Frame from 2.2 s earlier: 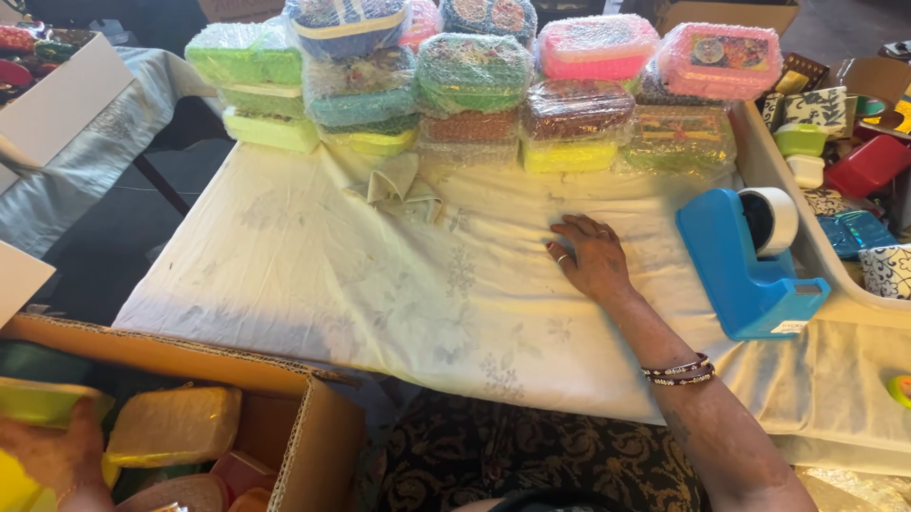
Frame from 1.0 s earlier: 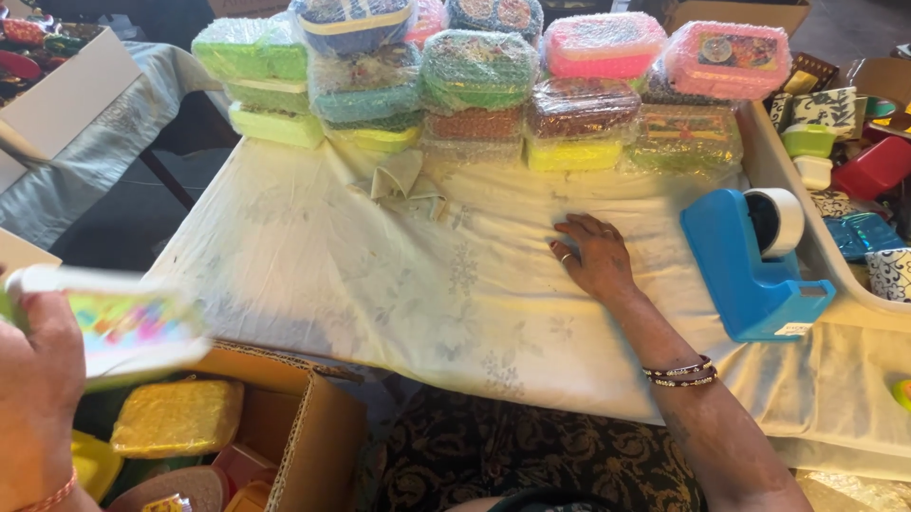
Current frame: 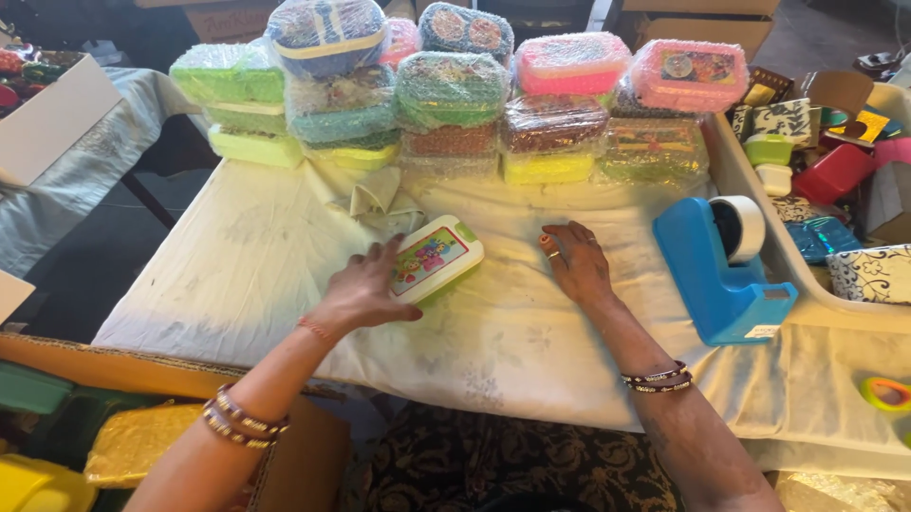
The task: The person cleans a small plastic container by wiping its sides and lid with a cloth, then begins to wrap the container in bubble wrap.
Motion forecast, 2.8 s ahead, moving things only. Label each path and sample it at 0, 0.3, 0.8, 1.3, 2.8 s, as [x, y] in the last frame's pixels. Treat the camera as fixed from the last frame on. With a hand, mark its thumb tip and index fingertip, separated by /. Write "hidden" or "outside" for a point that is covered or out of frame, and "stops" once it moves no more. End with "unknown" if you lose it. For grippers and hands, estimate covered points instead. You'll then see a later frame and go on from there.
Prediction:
white and green cartoon lunch box: [431, 259] [519, 260] [517, 264] [517, 264] [549, 231]
small off-white wiping cloth: [376, 198] [376, 198] [396, 207] [568, 212] [580, 215]
left hand: [420, 318]/[397, 231] [493, 282]/[491, 218] [378, 216]/[372, 208] [557, 235]/[564, 224] [541, 247]/[515, 218]
right hand: [544, 242]/[547, 229] [584, 213]/[575, 211] [581, 213]/[569, 224] [582, 214]/[588, 183] [591, 222]/[598, 198]

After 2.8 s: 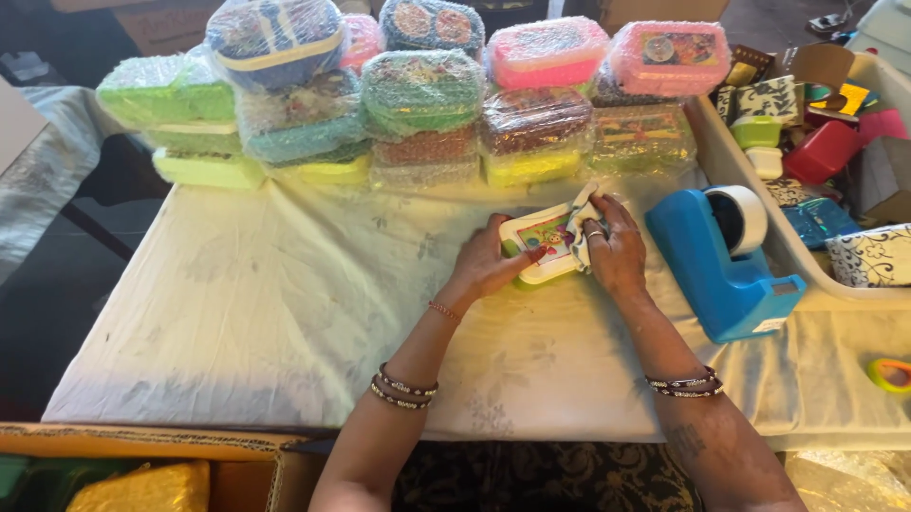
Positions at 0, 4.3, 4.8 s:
white and green cartoon lunch box: [549, 242] [542, 248] [531, 247]
small off-white wiping cloth: [582, 225] [568, 220] [554, 218]
right hand: [588, 223]/[592, 197] [548, 242]/[549, 214] [542, 241]/[544, 214]

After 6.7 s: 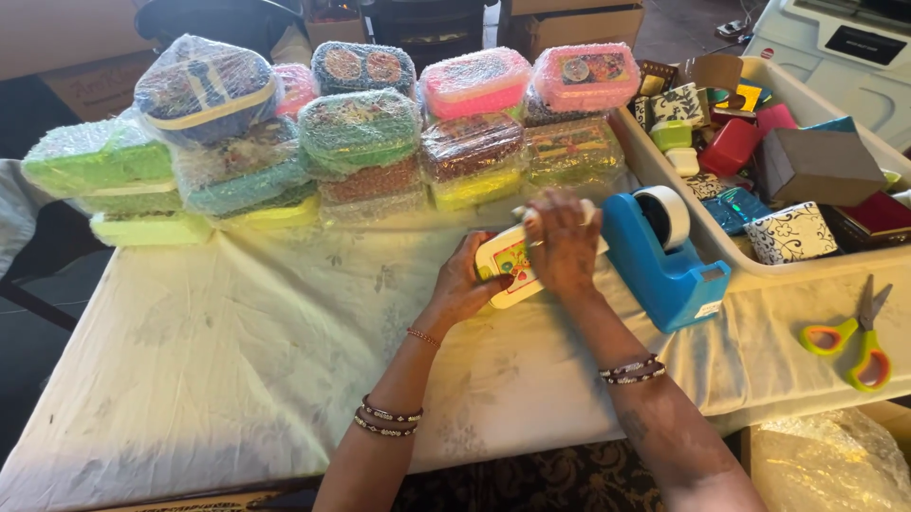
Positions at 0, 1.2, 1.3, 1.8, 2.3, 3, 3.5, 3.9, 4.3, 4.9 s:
white and green cartoon lunch box: [530, 259] [500, 239] [504, 238] [503, 255] [495, 228] [452, 209] [492, 227] [511, 253] [523, 253] [505, 244]
small off-white wiping cloth: [548, 215] [526, 206] [545, 208] [547, 216] [551, 242] [505, 256] [549, 199] [516, 219] [509, 229] [560, 223]
left hand: [512, 280]/[496, 238] [485, 259]/[469, 222] [488, 260]/[471, 222] [473, 246]/[465, 227] [461, 233]/[452, 228] [462, 229]/[447, 210] [452, 224]/[420, 201] [493, 262]/[472, 221] [504, 261]/[492, 231] [472, 234]/[467, 221]
right hand: [530, 222]/[530, 202] [523, 209]/[525, 184] [540, 199]/[540, 187] [551, 193]/[526, 199] [566, 197]/[533, 199] [510, 225]/[481, 227] [538, 204]/[533, 196] [507, 245]/[509, 215] [493, 235]/[495, 213] [565, 191]/[542, 193]

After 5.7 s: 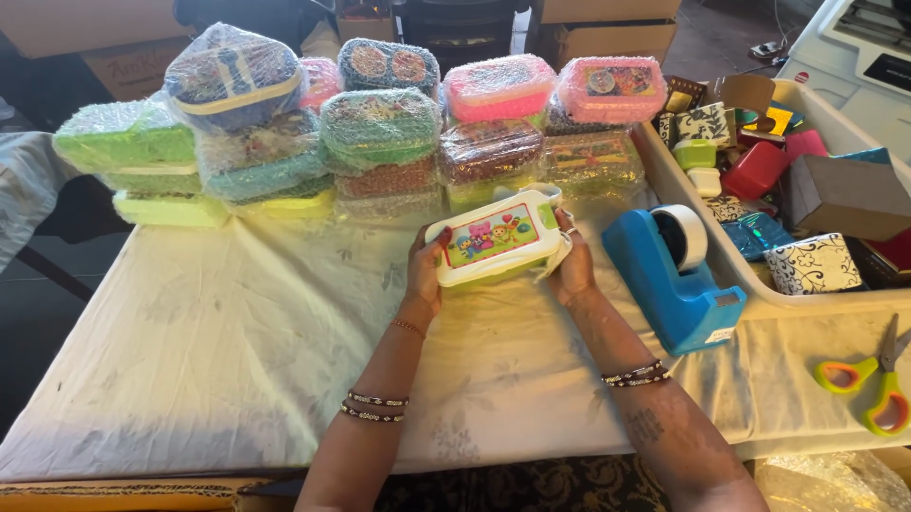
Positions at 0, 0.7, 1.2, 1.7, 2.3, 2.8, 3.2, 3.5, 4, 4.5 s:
white and green cartoon lunch box: [492, 239] [512, 242] [456, 214] [510, 265] [512, 263] [504, 243] [505, 231] [510, 263] [443, 218] [508, 258]
small off-white wiping cloth: [555, 235] [552, 246] [517, 265] [539, 217] [535, 219] [565, 225] [552, 236] [544, 210] [504, 272] [550, 217]
left hand: [448, 230]/[451, 225] [497, 258]/[490, 228] [452, 230]/[409, 201] [498, 261]/[484, 230] [499, 259]/[495, 242] [467, 243]/[469, 229] [468, 240]/[466, 225] [513, 282]/[502, 239] [452, 230]/[426, 210] [488, 262]/[466, 217]
right hand: [564, 211]/[541, 206] [558, 220]/[531, 214] [502, 244]/[499, 230] [529, 242]/[537, 219] [529, 226]/[535, 210] [573, 208]/[548, 203] [578, 213]/[552, 200] [565, 214]/[535, 211] [494, 248]/[482, 240] [550, 230]/[551, 210]

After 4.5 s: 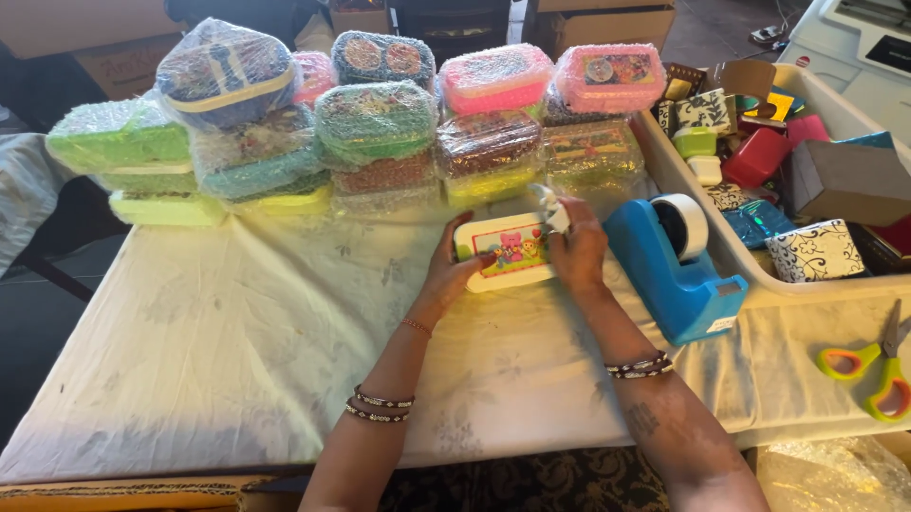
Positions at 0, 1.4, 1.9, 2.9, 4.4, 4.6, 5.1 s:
white and green cartoon lunch box: [510, 252] [510, 237] [494, 221] [471, 220] [497, 225] [500, 231] [484, 217]
small off-white wiping cloth: [551, 210] [562, 198] [558, 228] [546, 233] [561, 202] [560, 203] [540, 237]
left hand: [489, 256]/[467, 211] [470, 240]/[470, 223] [457, 231]/[450, 220] [444, 219]/[418, 203] [450, 220]/[445, 212] [454, 223]/[456, 216] [438, 220]/[440, 217]
right hand: [552, 223]/[553, 203] [583, 204]/[558, 195] [567, 206]/[545, 199] [526, 225]/[523, 213] [568, 208]/[549, 198] [568, 207]/[546, 200] [561, 208]/[538, 202]

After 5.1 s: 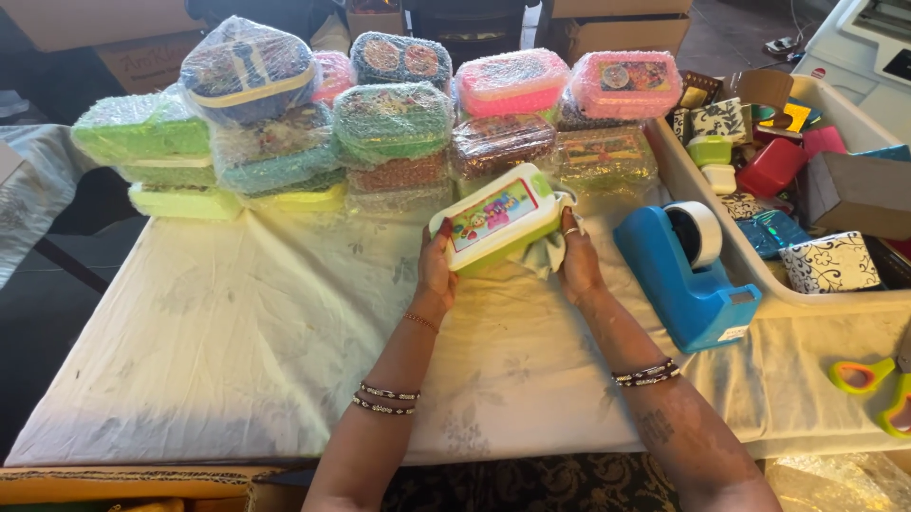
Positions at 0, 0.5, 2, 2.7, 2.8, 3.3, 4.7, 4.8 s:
white and green cartoon lunch box: [495, 218] [521, 234] [524, 255] [510, 237] [507, 233] [540, 254] [538, 250] [529, 253]
small off-white wiping cloth: [551, 239] hidden [509, 229] [569, 218] [566, 210] [573, 191] [479, 235] [502, 231]
left hand: [450, 220]/[452, 216] [515, 255]/[503, 235] [501, 256]/[489, 228] [470, 226]/[470, 219] [460, 221]/[463, 217] [523, 267]/[508, 235] [491, 257]/[487, 236] [500, 254]/[490, 230]
right hand: [573, 210]/[550, 204] [567, 215]/[542, 219] [497, 247]/[492, 217] [577, 209]/[560, 200] [575, 207]/[556, 197] [591, 204]/[564, 200] [486, 262]/[476, 227] [501, 247]/[499, 216]

